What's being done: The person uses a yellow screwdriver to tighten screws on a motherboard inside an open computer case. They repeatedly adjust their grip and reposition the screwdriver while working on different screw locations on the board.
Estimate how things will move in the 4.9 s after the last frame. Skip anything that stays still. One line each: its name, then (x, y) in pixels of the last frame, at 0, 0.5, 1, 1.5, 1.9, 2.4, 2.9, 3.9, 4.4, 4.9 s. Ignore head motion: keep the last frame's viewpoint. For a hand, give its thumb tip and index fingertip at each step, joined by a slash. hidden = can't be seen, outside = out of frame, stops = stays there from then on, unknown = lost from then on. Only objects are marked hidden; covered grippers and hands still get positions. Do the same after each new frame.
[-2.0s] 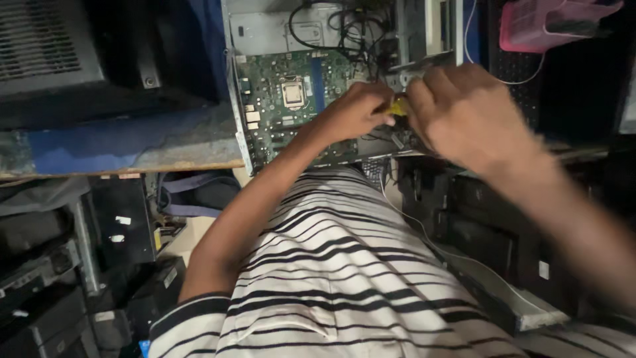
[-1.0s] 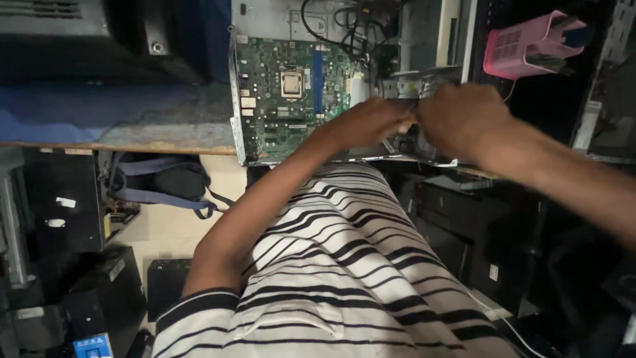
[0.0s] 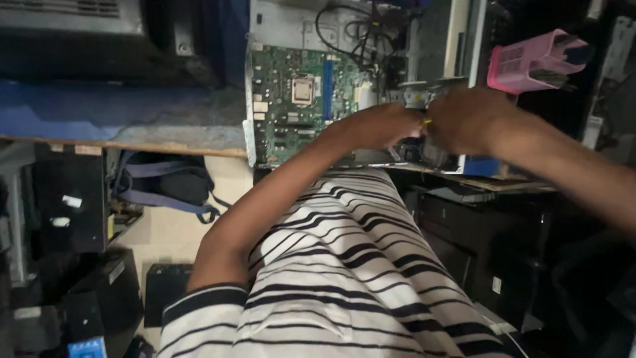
left hand: (403, 138)/(415, 137) (399, 134)/(412, 134) (397, 126)/(404, 129) (388, 132)/(409, 126) (396, 131)/(404, 130) (389, 133)/(408, 125) (398, 131)/(403, 127) (398, 132)/(403, 128) (390, 127)/(398, 129) (395, 127)/(400, 125)
right hand: (430, 139)/(449, 140) (433, 134)/(436, 131) (430, 124)/(434, 111) (439, 136)/(444, 126) (436, 134)/(429, 117) (436, 128)/(431, 117) (437, 127)/(435, 113) (428, 134)/(426, 123) (446, 112)/(435, 131) (439, 108)/(417, 123)

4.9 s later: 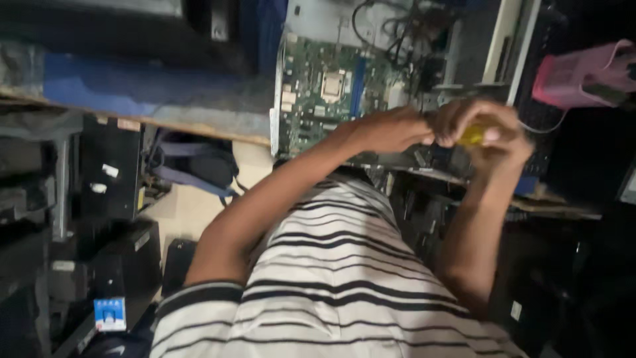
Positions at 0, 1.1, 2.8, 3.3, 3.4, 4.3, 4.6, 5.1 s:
long yellow screwdriver: (469, 135) (473, 144) (453, 181) (464, 167) (463, 167) (425, 156) (422, 155) (422, 151)
small metal screw: hidden hidden hidden (295, 109) (294, 110) (284, 129) (287, 134) (289, 128)
right hand: (483, 130)/(456, 143) (510, 140)/(472, 147) (549, 219)/(520, 210) outside/(600, 221) outside/(601, 219) (578, 169)/(534, 183) (567, 159)/(529, 174) (567, 158)/(530, 173)

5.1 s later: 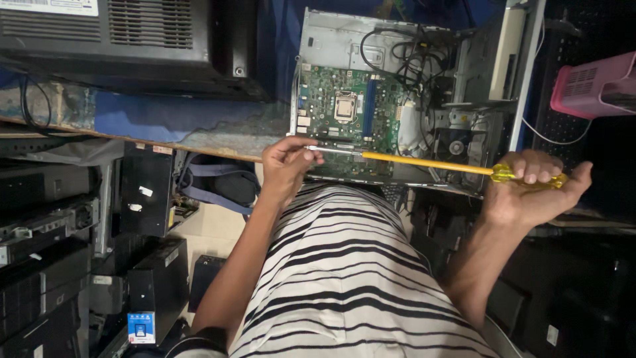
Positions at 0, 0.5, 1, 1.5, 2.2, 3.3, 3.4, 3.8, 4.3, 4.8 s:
long yellow screwdriver: (439, 165) (439, 97) (390, 57) (383, 56) (330, 36) (315, 29) (319, 24) (309, 28) (308, 22) (307, 20)
left hand: (313, 154)/(314, 143) (300, 158)/(301, 152) (279, 168)/(278, 162) (277, 168)/(277, 162) (324, 52)/(327, 39) (316, 44)/(309, 38) (316, 43)/(312, 37) (316, 38)/(311, 32) (313, 34)/(305, 31) (313, 39)/(307, 36)
right hand: (593, 168)/(554, 185) (570, 91)/(532, 106) (496, 18)/(465, 38) (480, 9)/(455, 29) outside/(315, 3) outside outside outside outside outside

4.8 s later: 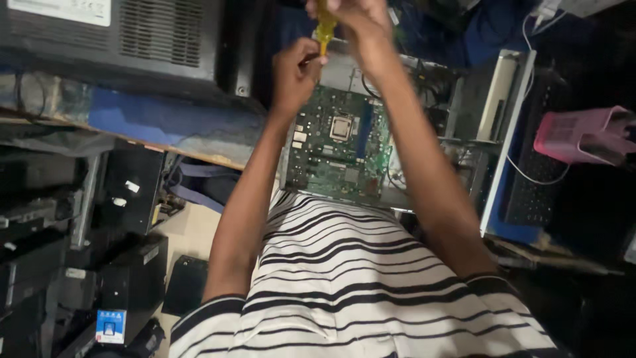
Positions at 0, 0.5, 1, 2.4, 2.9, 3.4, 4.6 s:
long yellow screwdriver: (324, 38) (335, 35) (342, 40) (418, 176) (463, 183) (471, 197) (457, 209)
small metal screw: hidden hidden hidden hidden hidden (311, 127) (330, 152)
left hand: (326, 56)/(321, 52) (332, 61)/(329, 51) (333, 66)/(335, 60) unknown
right hand: (337, 2)/(325, 1) (334, 11)/outside (326, 22)/(318, 36) (495, 191)/(464, 200) (617, 237)/(573, 239) outside/(618, 278) (617, 245)/(576, 266)

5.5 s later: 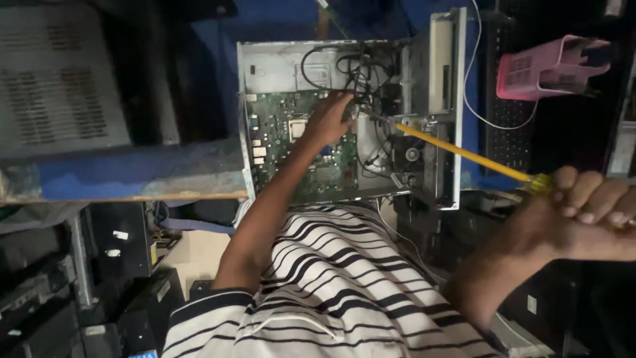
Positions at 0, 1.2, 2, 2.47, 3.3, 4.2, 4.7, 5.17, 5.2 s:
long yellow screwdriver: (487, 163) (418, 112) (409, 91) (407, 87) (405, 75) (414, 82) (427, 83) (454, 126) (456, 132)
bundle of black cables: (350, 72) (390, 53) (386, 52) (386, 53) (390, 66) (373, 58) (359, 66) stops
left hand: (349, 119)/(351, 92) (382, 72)/(384, 72) (371, 84)/(385, 70) (370, 82)/(385, 71) (369, 83)/(379, 74) (351, 79)/(371, 66) (350, 99)/(359, 86) (329, 116)/(328, 111) (326, 121)/(324, 116)
right hand: outside/(602, 222) (498, 152)/(466, 158) (465, 112)/(441, 124) (448, 101)/(436, 129) (454, 75)/(433, 77) (465, 82)/(442, 100) (489, 87)/(470, 77) (583, 142)/(539, 158) (591, 147)/(549, 167)

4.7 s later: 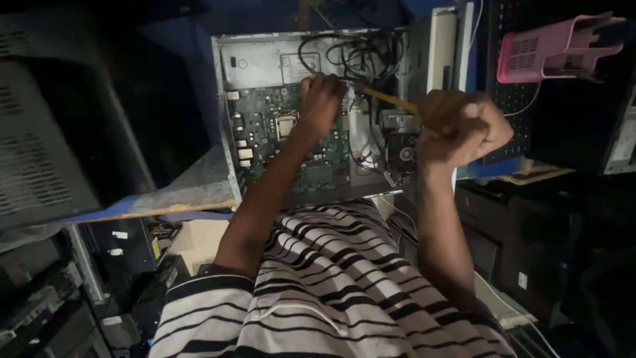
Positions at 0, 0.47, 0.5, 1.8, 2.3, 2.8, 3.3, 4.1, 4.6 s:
long yellow screwdriver: (409, 107) (442, 145) (444, 149) (425, 174) (422, 161) (426, 162) (429, 162) (481, 172) (423, 133)
bundle of black cables: (353, 60) (353, 60) (353, 60) (353, 60) (353, 60) (353, 60) (353, 60) (338, 66) (333, 75)
left hand: (335, 99)/(343, 84) (312, 123)/(311, 119) (310, 129)/(307, 124) (282, 168)/(280, 162) (285, 170)/(282, 162) (289, 171)/(287, 160) (294, 170)/(294, 161) (330, 118)/(354, 84) (332, 128)/(345, 94)
right hand: (477, 113)/(456, 101) (579, 170)/(532, 180) (587, 175)/(542, 189) (590, 176)/(549, 201) (574, 147)/(541, 177) (579, 146)/(544, 177) (581, 150)/(547, 180) (633, 260)/(582, 242) (527, 154)/(492, 170)

